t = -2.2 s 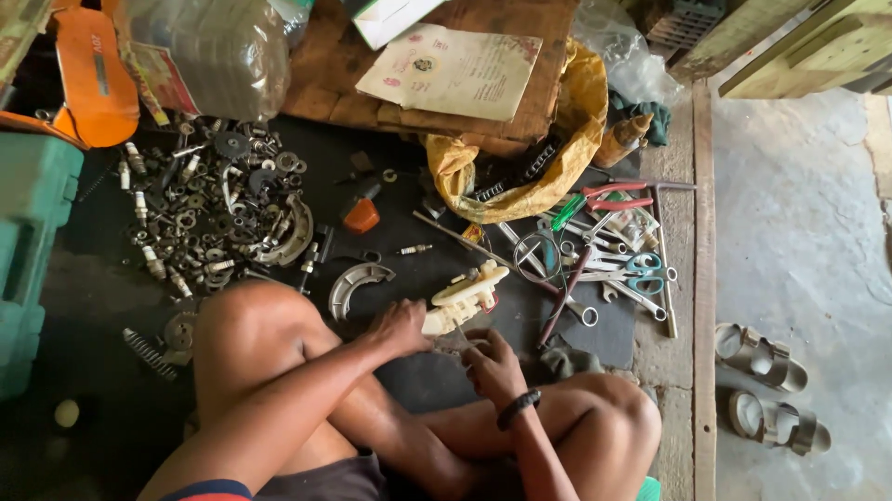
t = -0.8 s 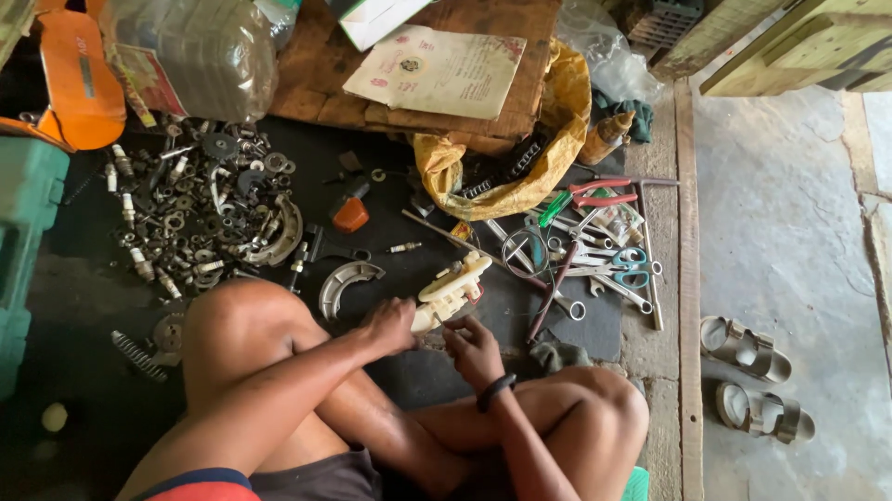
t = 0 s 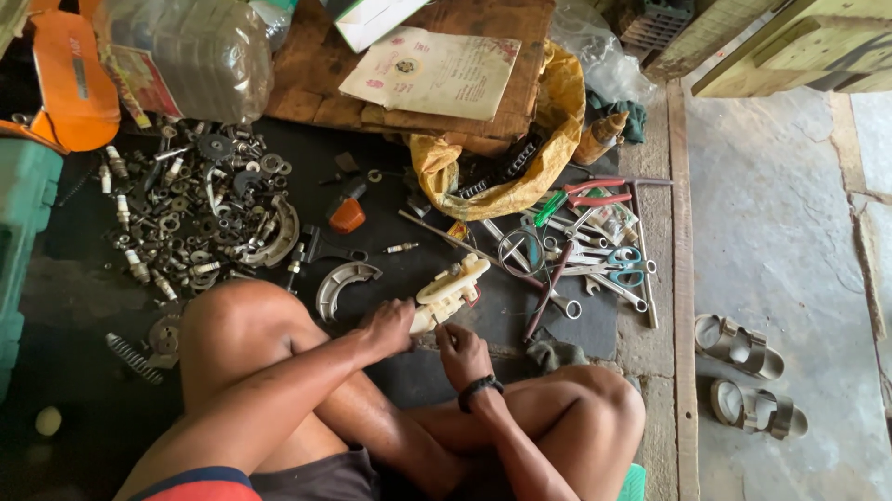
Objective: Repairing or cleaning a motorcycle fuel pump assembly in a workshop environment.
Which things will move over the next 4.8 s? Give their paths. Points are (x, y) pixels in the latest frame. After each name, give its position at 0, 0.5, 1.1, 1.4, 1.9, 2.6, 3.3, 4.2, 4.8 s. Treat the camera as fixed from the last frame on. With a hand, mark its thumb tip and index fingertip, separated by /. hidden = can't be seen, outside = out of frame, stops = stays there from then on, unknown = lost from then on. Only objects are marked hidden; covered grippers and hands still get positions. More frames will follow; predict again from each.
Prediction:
left hand: (403, 334)/(405, 314) (407, 334)/(409, 311) (402, 327)/(407, 313) (410, 338)/(404, 314) (420, 344)/(403, 312) (410, 339)/(404, 309) (435, 337)/(406, 299) (431, 321)/(426, 295) (432, 319)/(430, 276)
right hand: (440, 327)/(441, 336) (440, 325)/(438, 343) (442, 330)/(444, 333) (443, 328)/(443, 328) (457, 330)/(454, 332) (442, 332)/(438, 331) (444, 331)/(442, 322) stops

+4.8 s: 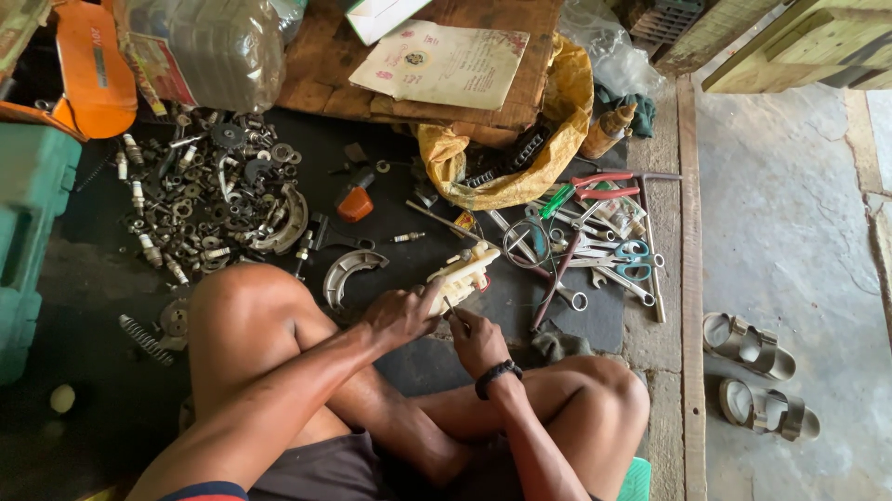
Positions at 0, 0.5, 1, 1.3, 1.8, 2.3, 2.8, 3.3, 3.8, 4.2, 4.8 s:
left hand: (438, 317)/(436, 274) (440, 311)/(437, 292) (436, 284)/(440, 287) (438, 285)/(439, 293) (445, 296)/(446, 288) (444, 300)/(444, 291) (442, 303)/(441, 293) (440, 296)/(439, 298) (441, 293)/(440, 300) (442, 297)/(441, 303) (443, 306)/(437, 307)
right hand: (454, 318)/(452, 314) (468, 324)/(461, 326) (469, 318)/(453, 319) (468, 314)/(451, 315) (463, 314)/(453, 312) (459, 314)/(449, 319) (460, 319)/(459, 307) (467, 317)/(451, 320) (472, 320)/(463, 297) (470, 321)/(459, 298) (469, 318)/(463, 310)

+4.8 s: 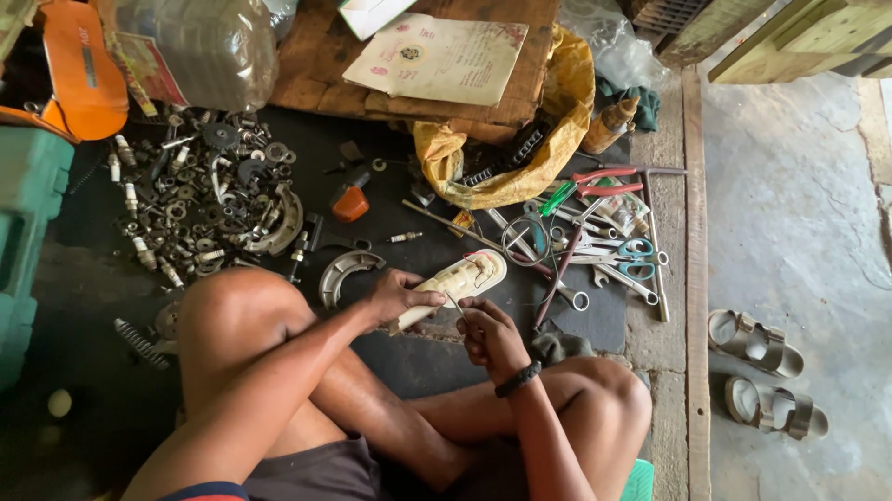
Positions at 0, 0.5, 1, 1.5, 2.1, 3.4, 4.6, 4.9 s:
left hand: (443, 299)/(437, 301) (440, 309)/(430, 288) (438, 304)/(417, 281) (445, 313)/(416, 271) (442, 313)/(419, 277) (432, 306)/(427, 270) stops
right hand: (470, 312)/(464, 304) (468, 325)/(458, 303) (462, 319)/(454, 300) (451, 320)/(447, 300) (456, 320)/(448, 304) (450, 320)/(443, 301) (460, 313)/(448, 299) (460, 314)/(449, 300)

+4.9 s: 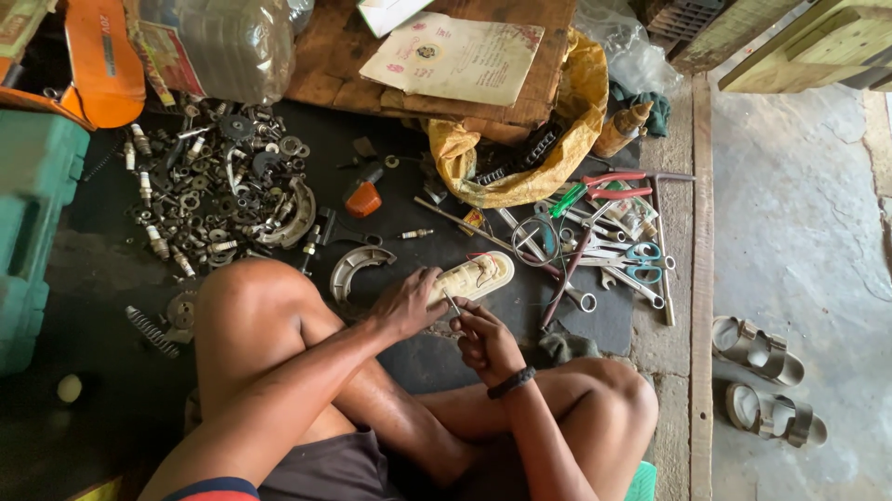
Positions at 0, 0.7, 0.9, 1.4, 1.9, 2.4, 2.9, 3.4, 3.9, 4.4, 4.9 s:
left hand: (446, 302)/(433, 266) (443, 323)/(444, 280) (443, 320)/(441, 279) (443, 325)/(430, 284) (443, 322)/(431, 287) (442, 318)/(429, 282) stops
right hand: (468, 315)/(457, 301) (476, 326)/(470, 315) (471, 331)/(468, 318) (476, 326)/(471, 314) (475, 328)/(471, 316) (473, 322)/(467, 310) (472, 319)/(464, 307) (472, 317)/(465, 309) (469, 314)/(464, 309) (464, 311)/(463, 308) (458, 313)/(457, 307)

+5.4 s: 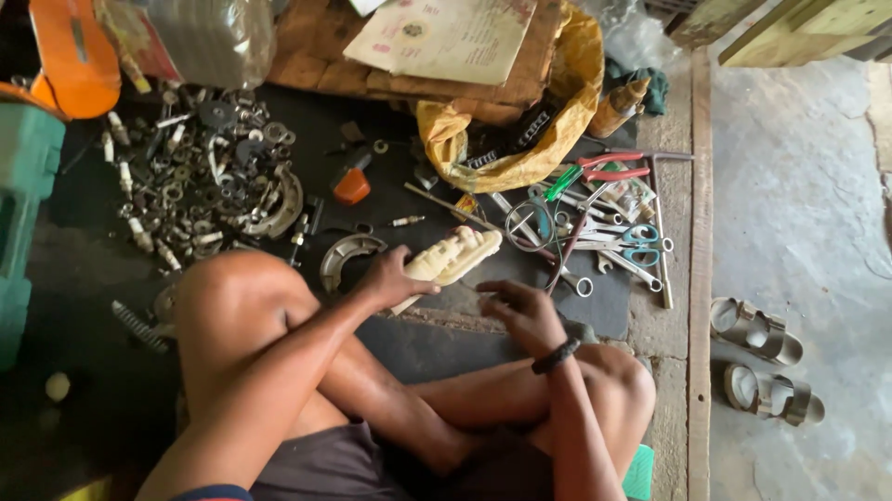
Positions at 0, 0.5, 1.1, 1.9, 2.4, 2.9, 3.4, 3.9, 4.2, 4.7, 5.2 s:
cream plastic fuel pump assembly: (445, 262) (447, 261) (458, 270) (460, 270) (467, 278) (466, 274) (462, 273) (461, 270) (461, 272) (460, 267) (461, 264)
small thin screwdriver: (484, 294) (466, 292) (469, 286) (468, 294) (464, 299) (465, 294) (463, 291) (466, 295) (463, 294) (451, 293) (455, 285)
left hand: (434, 292)/(408, 251) (433, 297)/(408, 251) (430, 297)/(426, 254) (429, 300)/(429, 254) (422, 281)/(434, 257) (423, 281)/(432, 262) stops
right hand: (487, 300)/(485, 285) (464, 305)/(461, 285) (473, 296)/(469, 281) (472, 301)/(474, 291) (470, 309)/(468, 302) (473, 298)/(470, 297) (470, 301)/(469, 301) (472, 302)/(467, 295) (471, 300)/(467, 299) (462, 312)/(464, 308) (467, 298)/(468, 299)

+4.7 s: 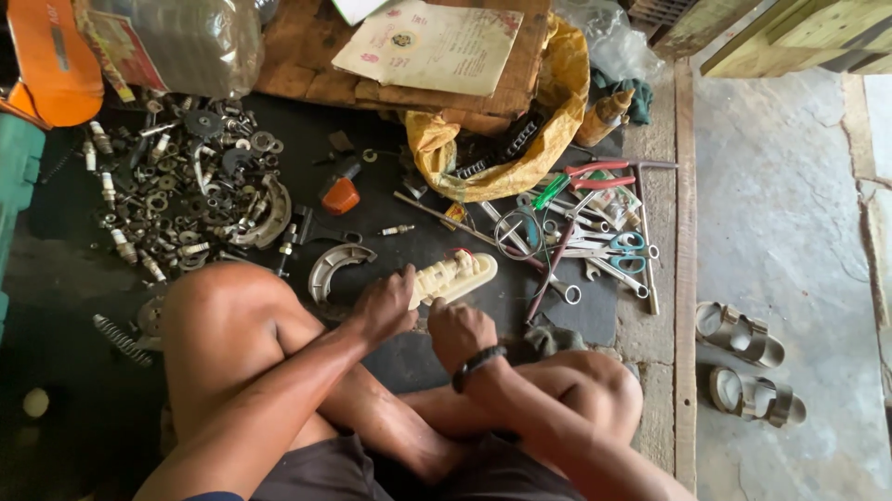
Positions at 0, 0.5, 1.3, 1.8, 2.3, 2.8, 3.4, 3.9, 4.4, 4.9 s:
small thin screwdriver: (435, 305) (438, 297) hidden hidden (438, 297) (439, 302) (460, 311) (461, 303) (464, 304) (465, 310)
left hand: (408, 306)/(408, 271) (412, 304)/(410, 277) (408, 304)/(409, 287) (411, 310)/(410, 275) (407, 312)/(407, 283) (406, 309)/(406, 283) (409, 310)/(409, 282) (417, 312)/(402, 291) (415, 312)/(406, 288) (411, 317)/(409, 285)
right hand: (446, 324)/(448, 320) (451, 310)/(452, 311) (441, 313)/(442, 312) (447, 302)/(451, 302) (443, 298)/(454, 295) (471, 321)/(441, 310) (465, 317)/(465, 306) (462, 322)/(465, 300) (470, 315)/(473, 301) (470, 319)/(471, 307)

